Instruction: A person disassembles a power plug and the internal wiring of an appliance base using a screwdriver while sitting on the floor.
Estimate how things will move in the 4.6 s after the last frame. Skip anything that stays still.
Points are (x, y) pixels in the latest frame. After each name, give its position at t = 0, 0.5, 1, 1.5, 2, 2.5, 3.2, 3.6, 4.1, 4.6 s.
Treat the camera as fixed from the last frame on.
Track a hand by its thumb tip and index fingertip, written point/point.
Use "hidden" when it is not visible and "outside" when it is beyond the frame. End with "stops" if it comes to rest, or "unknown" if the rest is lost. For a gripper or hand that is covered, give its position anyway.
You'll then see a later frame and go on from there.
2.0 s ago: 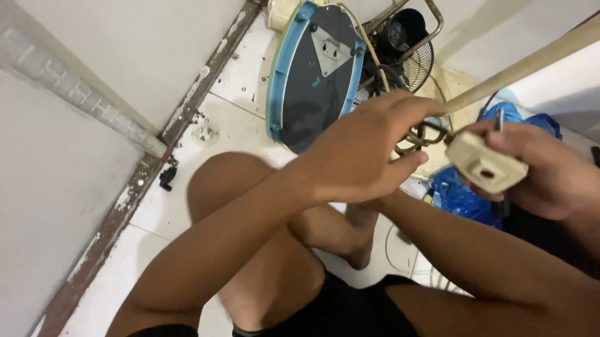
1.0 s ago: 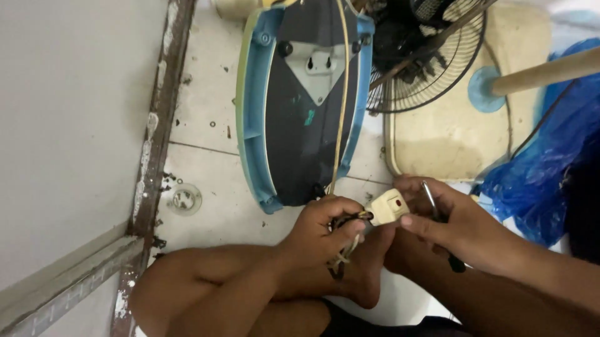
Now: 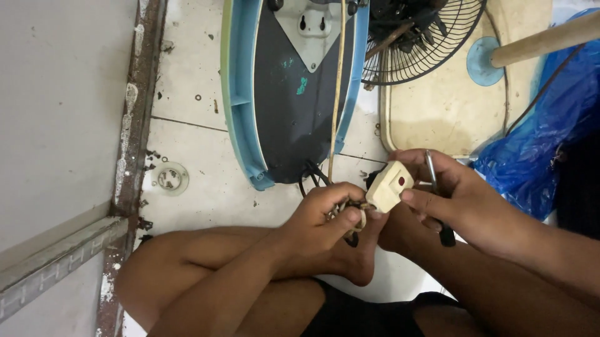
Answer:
cream and black power plug with cord: (389, 186) (382, 182) (373, 164) (394, 200) (388, 196) (396, 198) (353, 174) (344, 149) (351, 158) (354, 163)
black-handled screwdriver: (439, 198) (429, 190) (428, 193) (426, 195) (434, 189) (429, 191) (417, 195) (400, 196) (397, 197) (393, 197)
left hand: (354, 218)/(364, 210) (361, 212)/(366, 171) (355, 198)/(353, 154) (363, 224)/(375, 184) (362, 213)/(376, 180) (365, 220)/(380, 182) (369, 209)/(360, 157) (323, 158)/(364, 162) (330, 167)/(364, 182) (331, 174)/(365, 180)
right hand: (409, 200)/(390, 163) (411, 211)/(392, 158) (419, 214)/(395, 166) (398, 224)/(394, 165) (413, 199)/(394, 172) (398, 219)/(390, 177) (402, 214)/(376, 170) (397, 214)/(375, 177) (405, 221)/(381, 190) (404, 208)/(394, 202)

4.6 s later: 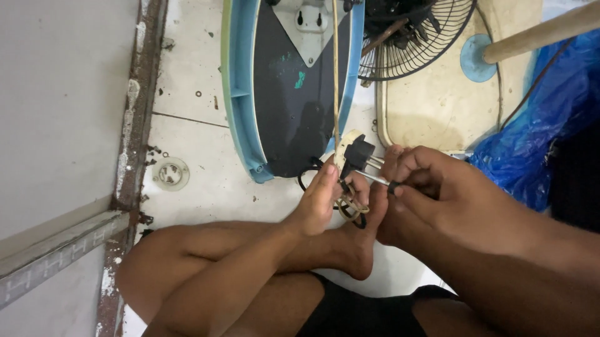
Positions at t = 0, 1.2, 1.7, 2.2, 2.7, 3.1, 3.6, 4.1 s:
cream and black power plug with cord: (352, 154) (338, 148) (337, 148) (407, 115) (465, 161) (490, 163) (368, 224) (294, 170)
black-handled screwdriver: (391, 186) (382, 176) (389, 183) (452, 185) (559, 277) (589, 298) (466, 256) (355, 207)
left hand: (330, 165)/(363, 171) (316, 157)/(355, 192) (317, 165)/(354, 171) (380, 122)/(394, 165) (443, 192)/(440, 170) (437, 240)/(445, 167) outside/(353, 142) (273, 194)/(291, 148)
right hand: (402, 197)/(392, 192) (389, 219)/(376, 189) (403, 187)/(395, 170) (455, 200)/(434, 175) (596, 295)/(544, 251) outside/(576, 265) (488, 283)/(460, 236) (360, 223)/(346, 205)

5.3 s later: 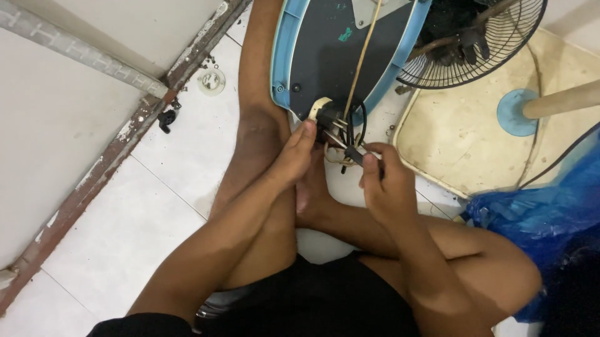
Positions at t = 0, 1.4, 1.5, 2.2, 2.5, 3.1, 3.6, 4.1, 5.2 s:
cream and black power plug with cord: (325, 114) (316, 116) (317, 117) (311, 119) (310, 121) (316, 121) (315, 122) (326, 123) (348, 50)
black-handled screwdriver: (352, 153) (328, 157) (328, 159) (326, 161) (323, 161) (323, 167) (324, 167) (332, 179) (361, 167)
left hand: (316, 117)/(324, 113) (302, 121)/(332, 135) (301, 122)/(332, 138) (296, 122)/(330, 137) (292, 122)/(327, 137) (299, 125)/(331, 142) (299, 123)/(330, 138) (309, 134)/(338, 136) (325, 47)/(344, 38)
right hand: (368, 155)/(363, 150) (331, 168)/(327, 157) (324, 170)/(328, 150) (319, 168)/(332, 145) (322, 169)/(325, 153) (322, 177)/(322, 159) (323, 177)/(322, 162) (320, 191)/(332, 166) (352, 171)/(357, 146)

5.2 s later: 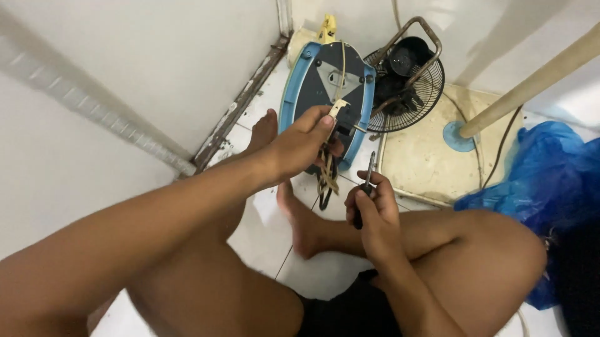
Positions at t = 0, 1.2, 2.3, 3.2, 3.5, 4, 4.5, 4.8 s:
cream and black power plug with cord: (342, 117) (312, 121) (321, 148) stops
black-handled screwdriver: (366, 189) (348, 156) (350, 160) (349, 165) (346, 165) stops
left hand: (330, 116)/(338, 112) (306, 116)/(311, 126) (318, 145)/(317, 144) (324, 148)/(323, 142) stops
right hand: (360, 193)/(359, 176) (353, 166)/(342, 149) (356, 162)/(344, 155) (357, 157)/(343, 158) (351, 166)/(350, 155) (354, 163)/(353, 155) (352, 165)/(339, 166) (350, 159)/(339, 161)

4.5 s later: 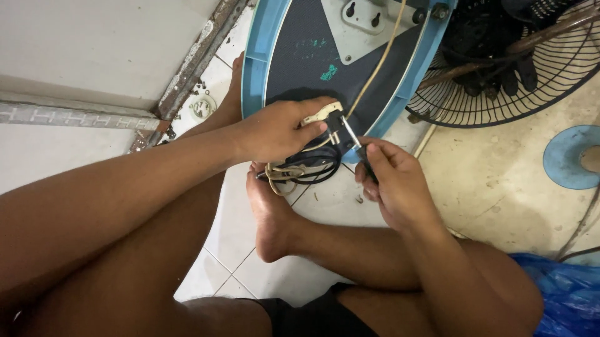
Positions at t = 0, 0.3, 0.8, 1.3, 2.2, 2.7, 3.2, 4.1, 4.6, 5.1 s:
cream and black power plug with cord: (326, 118) (328, 119) (328, 118) (324, 118) (324, 117) (325, 117) (325, 116) (330, 123) (337, 135) (341, 136)
black-handled screwdriver: (361, 150) (359, 154) (362, 157) (360, 155) (358, 154) (357, 155) (359, 156) (355, 166) (378, 161) (381, 161)
left hand: (321, 126)/(333, 104) (321, 125)/(333, 105) (321, 125)/(335, 103) (319, 125)/(331, 105) (316, 120)/(328, 101) (317, 121)/(329, 104) (317, 119)/(326, 104) (323, 123)/(335, 108) (332, 140)/(348, 121) (343, 145)/(353, 121)
right hand: (374, 147)/(357, 141) (369, 141)/(356, 135) (382, 136)/(361, 136) (382, 136)/(363, 136) (377, 137)/(359, 132) (370, 144)/(357, 135) (362, 148)/(363, 132) (356, 156)/(343, 149) (360, 145)/(355, 145) (361, 143)/(359, 145)

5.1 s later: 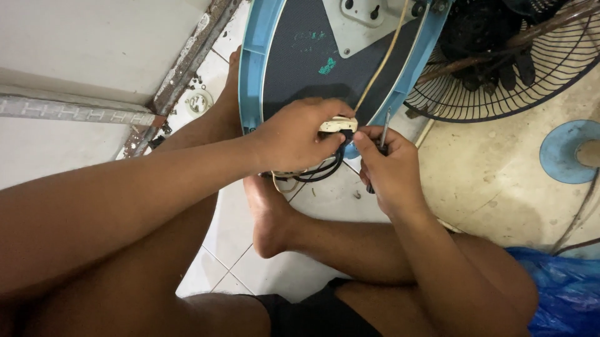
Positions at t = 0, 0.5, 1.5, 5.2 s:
cream and black power plug with cord: (339, 128) (335, 126) (341, 129) (387, 109)
black-handled screwdriver: (381, 153) (379, 152) (383, 152) (410, 142)
right hand: (360, 135)/(357, 137) (360, 136)/(353, 135) (360, 137)/(358, 136) (395, 128)/(396, 108)

